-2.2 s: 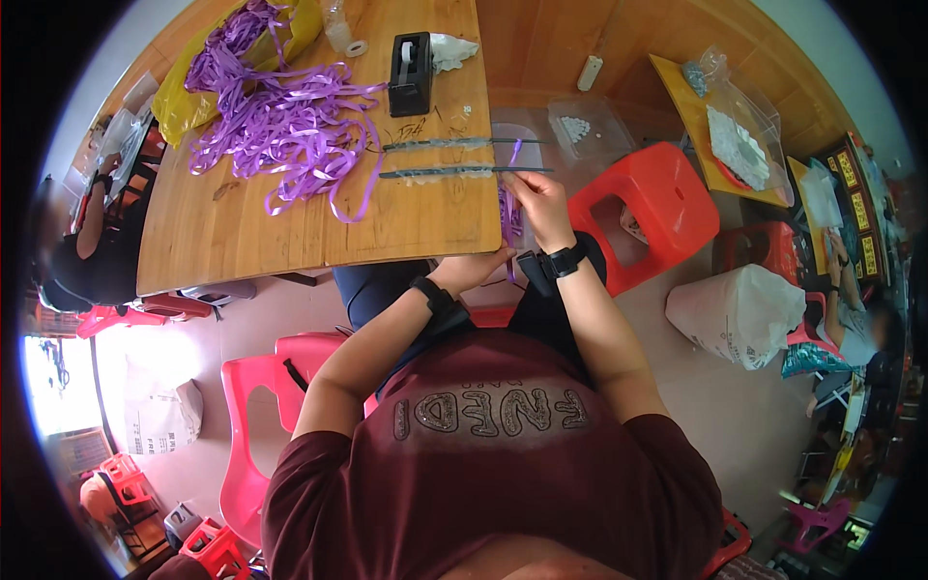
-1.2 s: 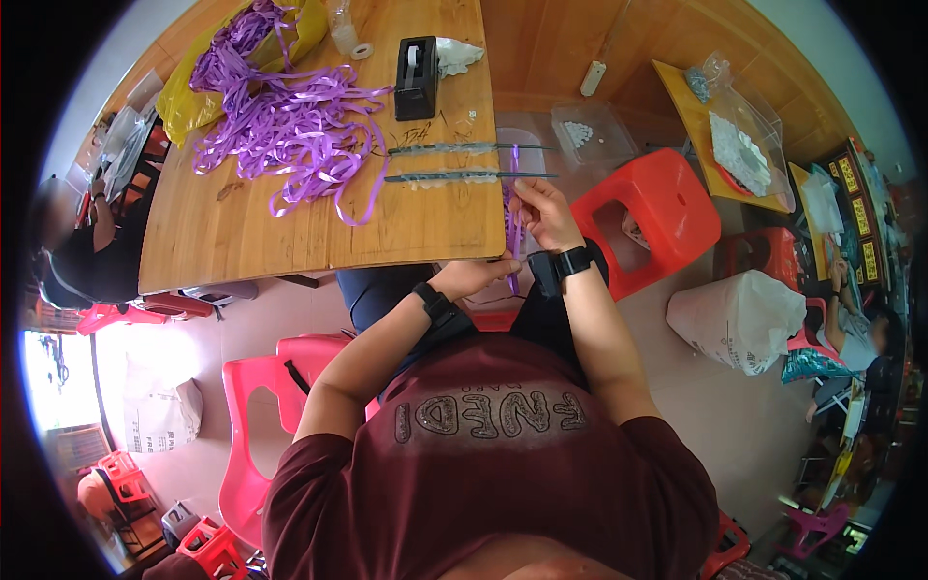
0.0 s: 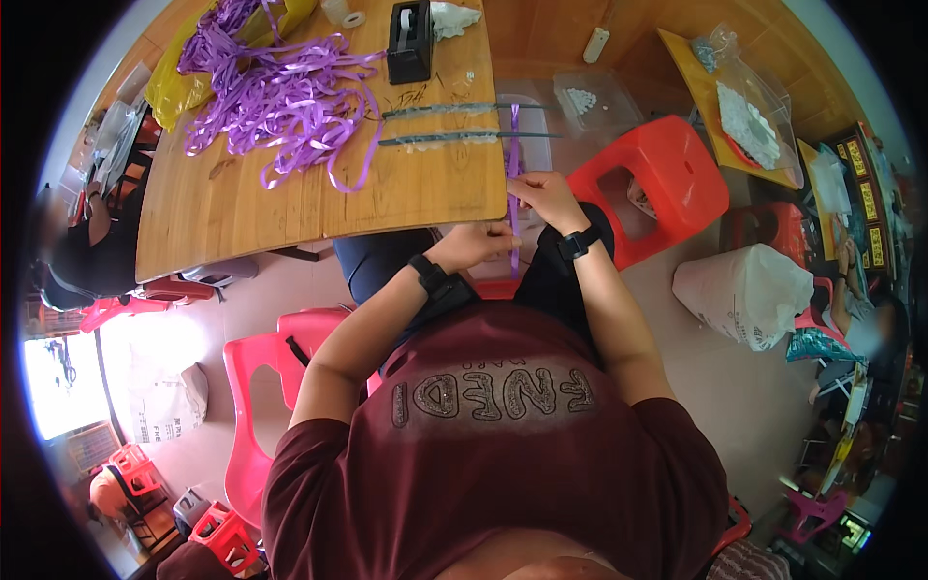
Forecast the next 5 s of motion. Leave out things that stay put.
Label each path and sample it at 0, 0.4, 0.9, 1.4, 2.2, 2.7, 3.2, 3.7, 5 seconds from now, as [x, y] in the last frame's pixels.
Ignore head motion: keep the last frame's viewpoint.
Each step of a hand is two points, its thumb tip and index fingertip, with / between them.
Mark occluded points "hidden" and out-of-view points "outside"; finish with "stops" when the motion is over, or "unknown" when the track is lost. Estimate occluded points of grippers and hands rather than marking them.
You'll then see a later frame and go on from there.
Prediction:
purple satin ribbon: [515, 188] [517, 193] [522, 208] [518, 211] [530, 211] [539, 85] [509, 89] [517, 134] [520, 128]
left hand: [518, 241]/[514, 247] [514, 270]/[508, 277] [519, 312]/[520, 310] [519, 312]/[518, 327] [542, 312]/[542, 329] [511, 88]/[528, 76] [515, 98]/[515, 97] [512, 109]/[508, 110] [522, 127]/[525, 121]
right hand: [506, 184]/[510, 194] [507, 218]/[511, 224] [507, 169]/[503, 177] [511, 153]/[506, 150] [532, 174]/[527, 174] [549, 67]/[532, 48] [510, 72]/[507, 69] [525, 141]/[516, 142] [529, 151]/[534, 166]

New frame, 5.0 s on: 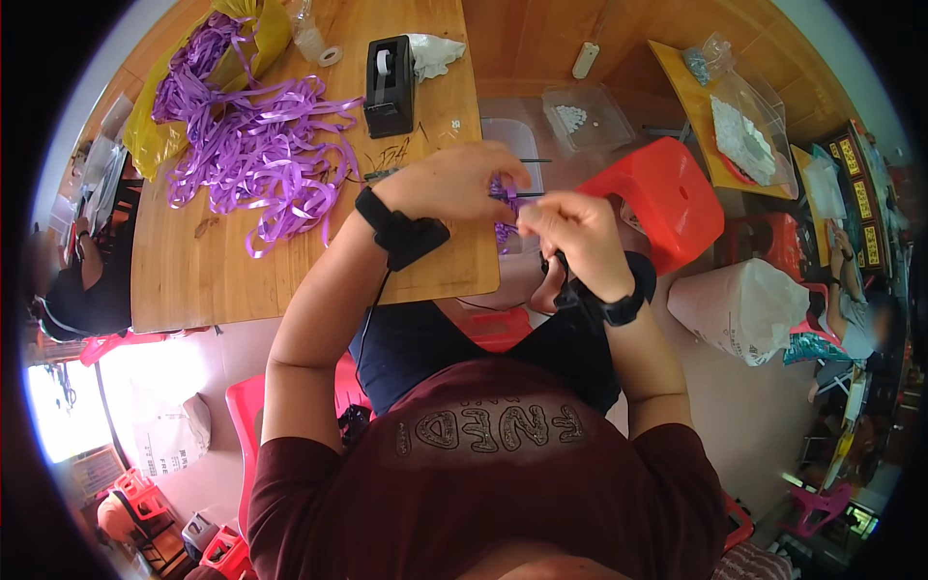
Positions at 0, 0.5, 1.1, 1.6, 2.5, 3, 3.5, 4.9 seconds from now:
purple satin ribbon: [509, 193] [506, 169] [503, 177] [506, 177] [506, 172] [504, 180] [514, 195] [512, 190]
piece of clear tape: hidden hidden hidden hidden hidden [384, 76] [373, 82] [509, 172]
left hand: [511, 189]/[514, 179] [512, 142]/[494, 142] [503, 141]/[490, 134] [504, 192]/[500, 206] [512, 205]/[511, 217] [512, 207]/[510, 219] [515, 212]/[516, 213] [517, 223]/[513, 202]
right hand: [520, 225]/[525, 238] [581, 155]/[565, 149] [503, 169]/[491, 153] [503, 204]/[500, 220] [452, 113]/[448, 111] [386, 82]/[395, 88] [377, 89]/[387, 96] [513, 175]/[525, 168]

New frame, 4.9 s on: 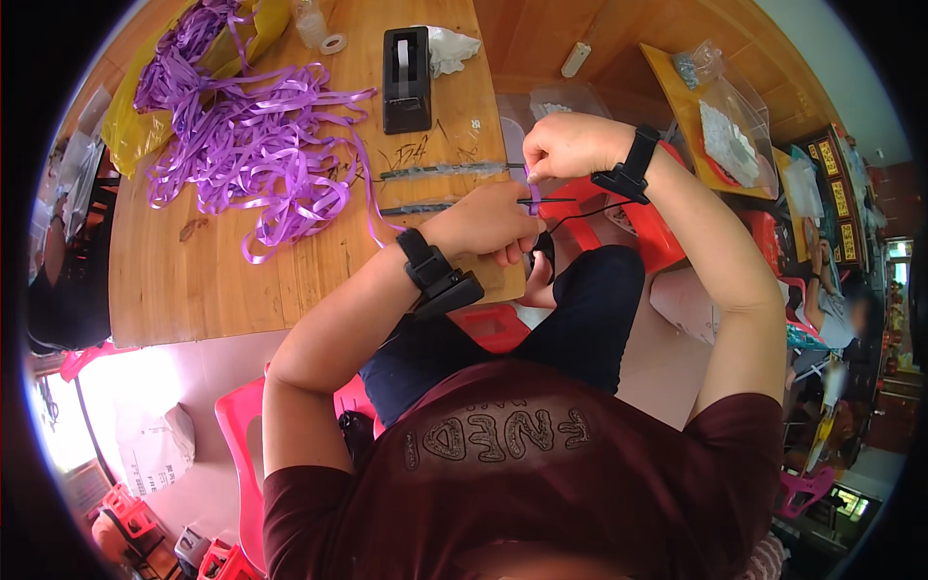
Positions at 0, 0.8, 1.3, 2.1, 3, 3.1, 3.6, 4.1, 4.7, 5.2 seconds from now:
right hand: [535, 179]/[544, 172] [531, 191]/[526, 190] [559, 172]/[538, 178] [531, 180]/[508, 187] [540, 177]/[535, 170] [526, 184]/[516, 174] [529, 183]/[514, 183] [522, 183]/[515, 179] [545, 178]/[538, 181] [549, 185]/[541, 180]

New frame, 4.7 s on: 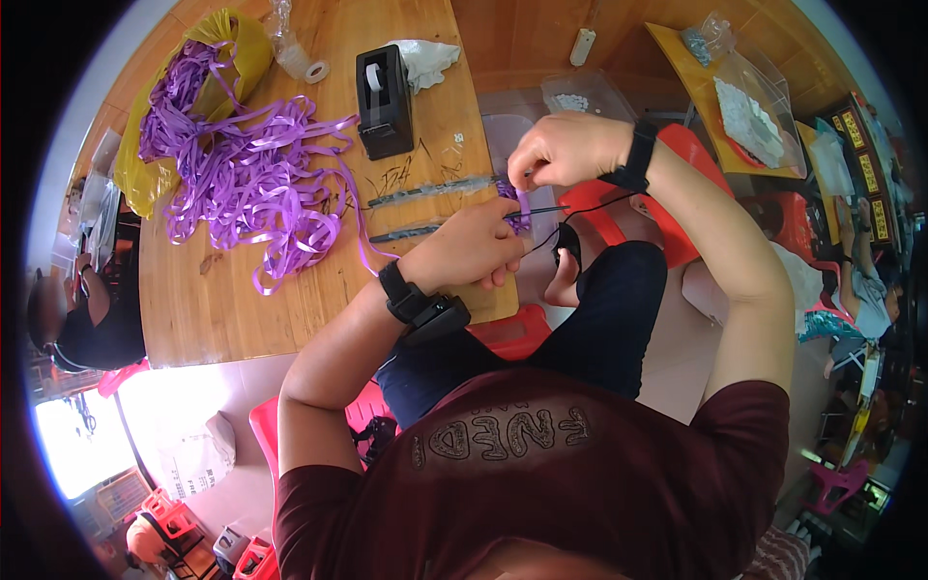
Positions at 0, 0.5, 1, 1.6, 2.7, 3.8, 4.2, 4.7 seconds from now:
purple satin ribbon: [523, 204] [521, 195] [523, 201] [565, 208] hidden hidden hidden hidden
purple satin ribbon: hidden hidden hidden [382, 271] [427, 275] [588, 305] [614, 235] [587, 242]
left hand: [529, 248]/[516, 211] [526, 246]/[518, 213] [528, 241]/[523, 213] [369, 231]/[372, 216] [489, 358]/[494, 345] [558, 346]/[555, 334] outside [576, 534]/[627, 531]
right hand: [538, 186]/[531, 189] [544, 192]/[537, 187] [521, 180]/[506, 191] [561, 185]/[553, 194] [503, 369]/[483, 337] [600, 270]/[593, 250] [627, 225]/[621, 206] [624, 223]/[616, 202]

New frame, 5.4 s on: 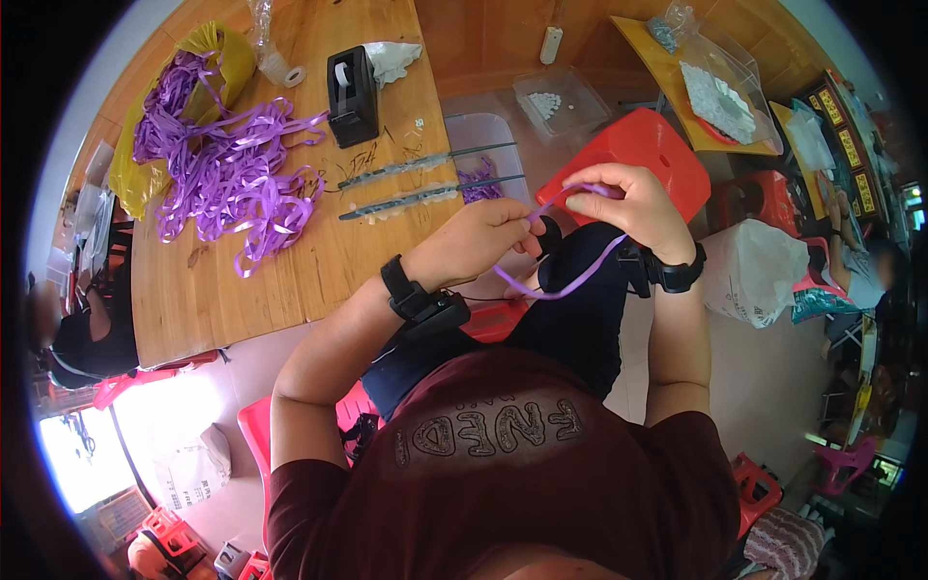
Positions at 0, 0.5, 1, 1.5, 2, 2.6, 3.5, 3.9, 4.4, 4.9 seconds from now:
purple satin ribbon: [577, 275] [557, 242] [504, 150] [477, 165] [479, 219] [486, 223] [483, 227] [484, 231] [493, 248] [499, 266]
left hand: [526, 227]/[536, 231] [521, 219]/[535, 223] [509, 234]/[522, 215] [461, 176]/[473, 147] [460, 178]/[470, 154] [488, 280]/[486, 283] [493, 289]/[490, 281] [498, 297]/[489, 293] [507, 322]/[497, 315] [517, 374]/[513, 365]
right hand: [577, 199]/[568, 189] [582, 184]/[572, 170] [518, 144]/[502, 131] [479, 173]/[468, 171] [487, 278]/[485, 286] [488, 293]/[487, 309] [481, 320]/[503, 314] [489, 239]/[488, 237] [474, 190]/[465, 180] [480, 191]/[472, 199]

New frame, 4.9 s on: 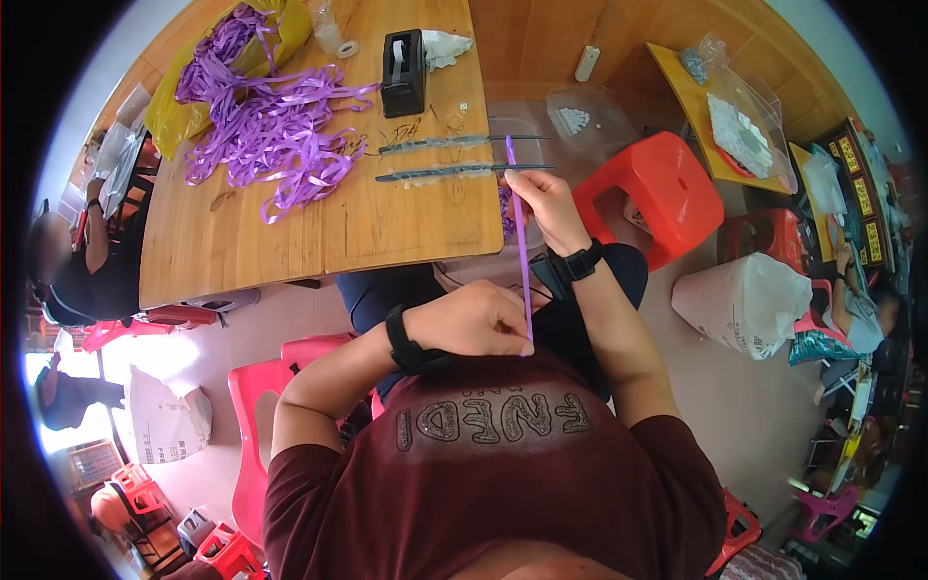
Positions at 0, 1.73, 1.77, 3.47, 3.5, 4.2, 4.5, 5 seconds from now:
purple satin ribbon: [522, 246] [512, 162] [512, 162] [511, 143] [513, 143] [510, 160] stops
left hand: [527, 351]/[524, 342] [507, 138]/[504, 142] [507, 138]/[503, 142] [497, 121]/[499, 126] [499, 123]/[502, 126] [503, 139]/[504, 143] [504, 139]/[504, 144] [506, 162]/[501, 181]
right hand: [512, 177]/[502, 185] [501, 185]/[499, 186] [500, 188]/[500, 191] [506, 114]/[499, 110] [505, 115]/[498, 112] [508, 179]/[499, 178] [508, 179]/[499, 189] [512, 177]/[503, 186]

